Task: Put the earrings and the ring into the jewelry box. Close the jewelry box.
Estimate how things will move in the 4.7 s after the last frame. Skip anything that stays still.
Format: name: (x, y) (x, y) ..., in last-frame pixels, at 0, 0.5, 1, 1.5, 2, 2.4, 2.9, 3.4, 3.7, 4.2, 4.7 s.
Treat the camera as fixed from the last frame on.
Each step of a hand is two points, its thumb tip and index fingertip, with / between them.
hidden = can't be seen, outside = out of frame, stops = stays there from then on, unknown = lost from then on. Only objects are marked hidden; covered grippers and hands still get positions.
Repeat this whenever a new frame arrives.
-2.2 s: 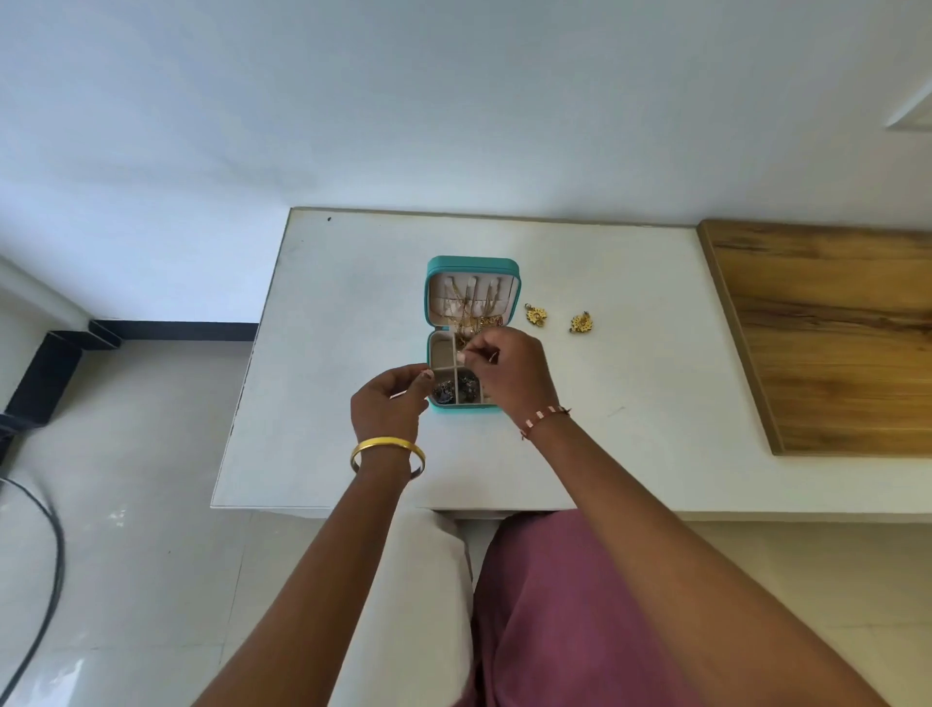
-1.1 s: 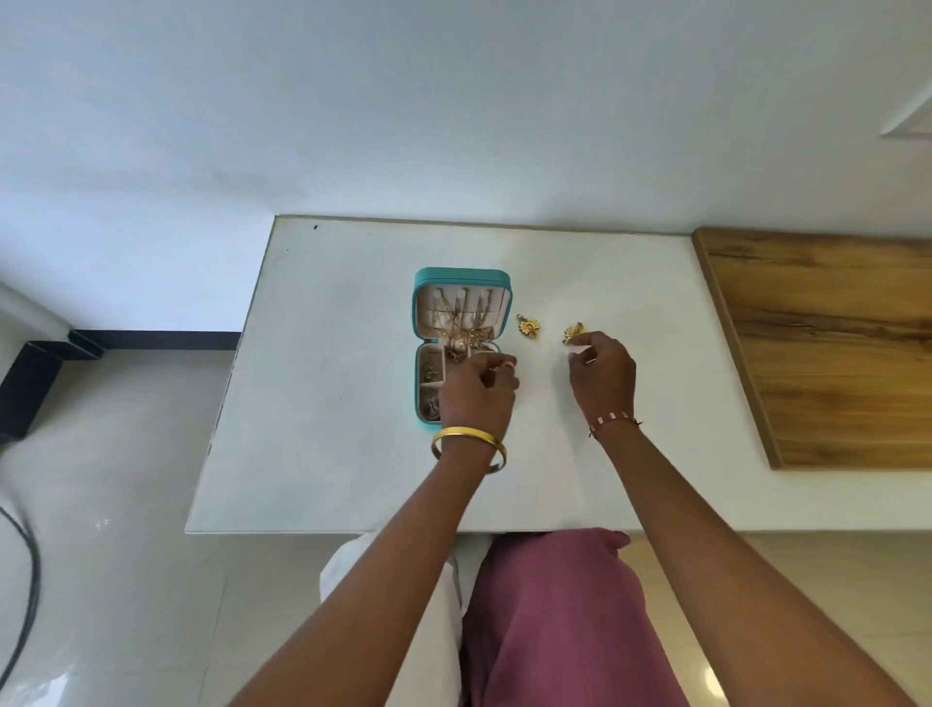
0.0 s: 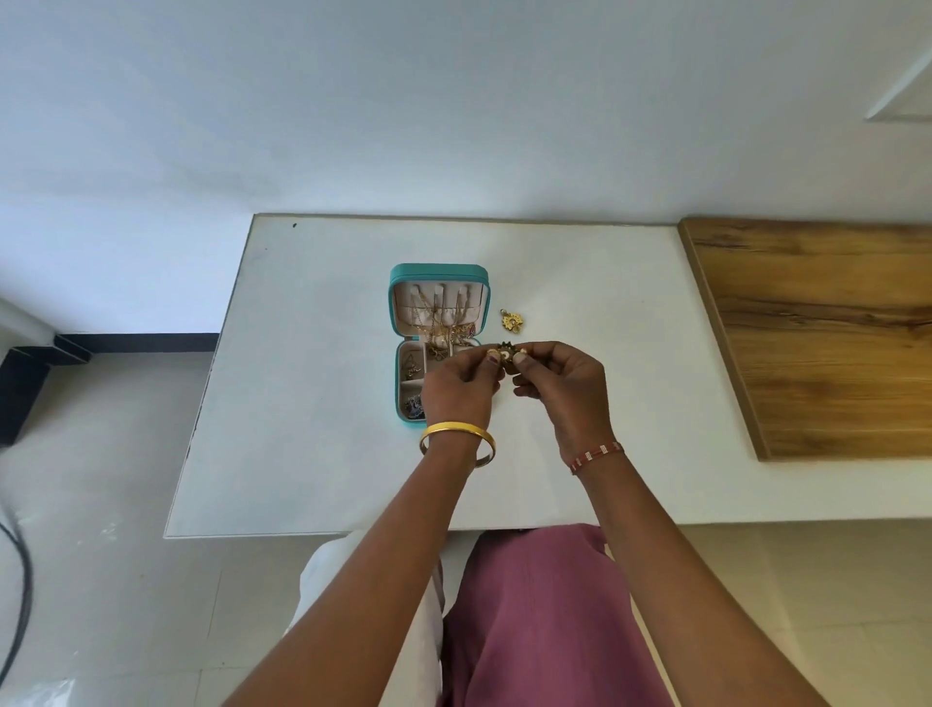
teal jewelry box: (438, 343) (438, 343) (438, 343) (438, 343) (438, 343) (438, 343) (438, 343) (438, 343) (438, 343) (454, 359) (453, 372)
gold earring: (507, 356) (458, 333) (427, 368) (381, 383) (384, 385) (418, 385) (431, 355) hidden hidden hidden hidden
gold earring: (511, 321) (510, 321) (511, 342) (436, 348) (431, 360) (431, 360) hidden hidden hidden hidden hidden
left hand: (492, 358)/(490, 347) (454, 336)/(453, 331) (432, 377)/(429, 358) (386, 391)/(383, 367) (390, 393)/(385, 372) (423, 395)/(395, 360) (388, 396)/(394, 377) (390, 422)/(390, 404) (402, 420)/(397, 403) (417, 434)/(410, 417) (419, 433)/(409, 416)
right hand: (517, 358)/(515, 349) (523, 330)/(518, 325) (519, 340)/(515, 340) (441, 346)/(439, 344) (472, 341)/(455, 342) (425, 381)/(426, 372) (434, 344)/(441, 346) (506, 380)/(500, 374) (483, 393)/(489, 384) (499, 362)/(513, 346) (494, 326)/(496, 302)

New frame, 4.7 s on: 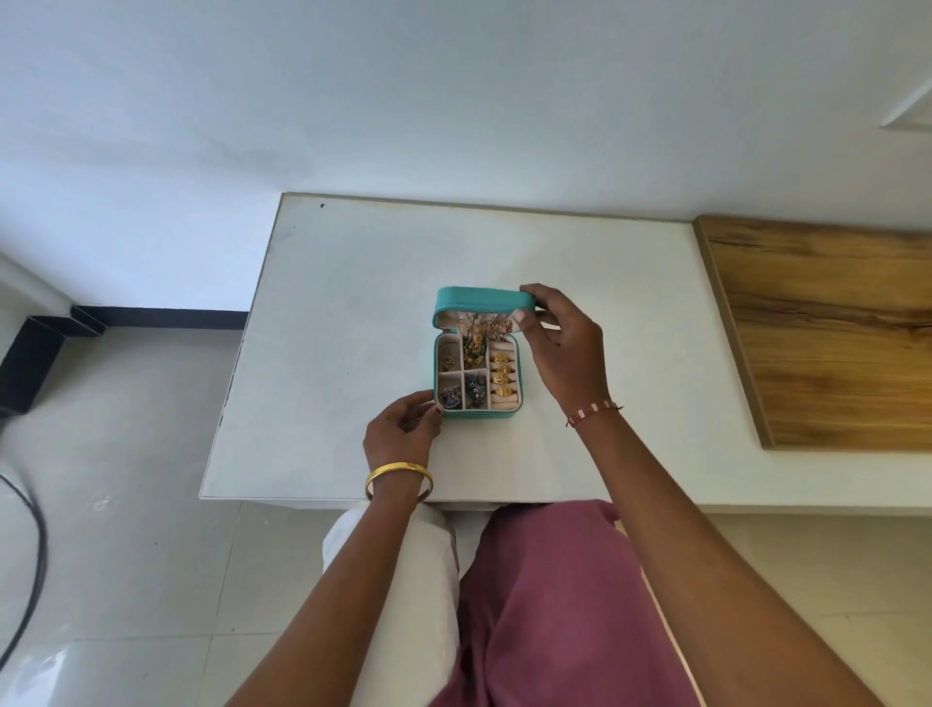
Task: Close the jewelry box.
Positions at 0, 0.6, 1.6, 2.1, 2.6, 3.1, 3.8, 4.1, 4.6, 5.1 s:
teal jewelry box: (479, 351) (476, 366) stops
left hand: (443, 408)/(433, 393) (440, 413)/(431, 394) (429, 389)/(427, 381) (419, 343)/(450, 317) (422, 339)/(437, 331) (416, 343)/(430, 334) (418, 430)/(428, 421) (462, 432)/(466, 427) (431, 438)/(436, 425) (462, 396)/(428, 371)
right hand: (522, 309)/(523, 286) (510, 404)/(510, 377) (480, 364)/(517, 321) (479, 363)/(517, 322) (478, 366)/(511, 327) (478, 365)/(511, 326) (475, 369)/(504, 328) (476, 367)/(505, 328) (509, 437)/(496, 457) (477, 421)/(476, 432)

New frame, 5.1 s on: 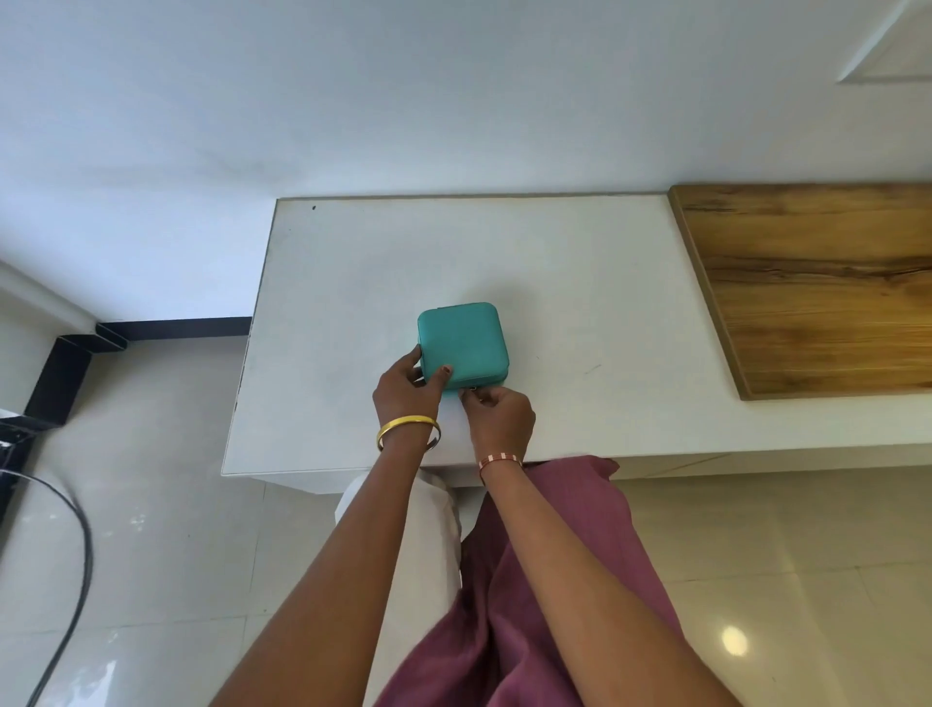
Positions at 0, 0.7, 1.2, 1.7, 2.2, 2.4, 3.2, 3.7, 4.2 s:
teal jewelry box: (463, 346) (467, 348) (467, 349) (471, 351) (470, 351) (471, 354) (470, 354) (420, 283) (329, 233)
left hand: (450, 368)/(419, 349) (448, 366)/(419, 344) (446, 367)/(421, 346) (447, 368)/(421, 346) (444, 385)/(420, 336) (446, 398)/(426, 349) (443, 388)/(429, 352) (393, 311)/(382, 282) (305, 262)/(290, 235)
right hand: (466, 391)/(467, 402) (535, 370)/(535, 374) (517, 301)/(518, 309) (504, 304)/(496, 305) (495, 367)/(508, 345) (493, 372)/(507, 337) (490, 378)/(500, 343) (439, 300)/(450, 273) (347, 244)/(360, 221)

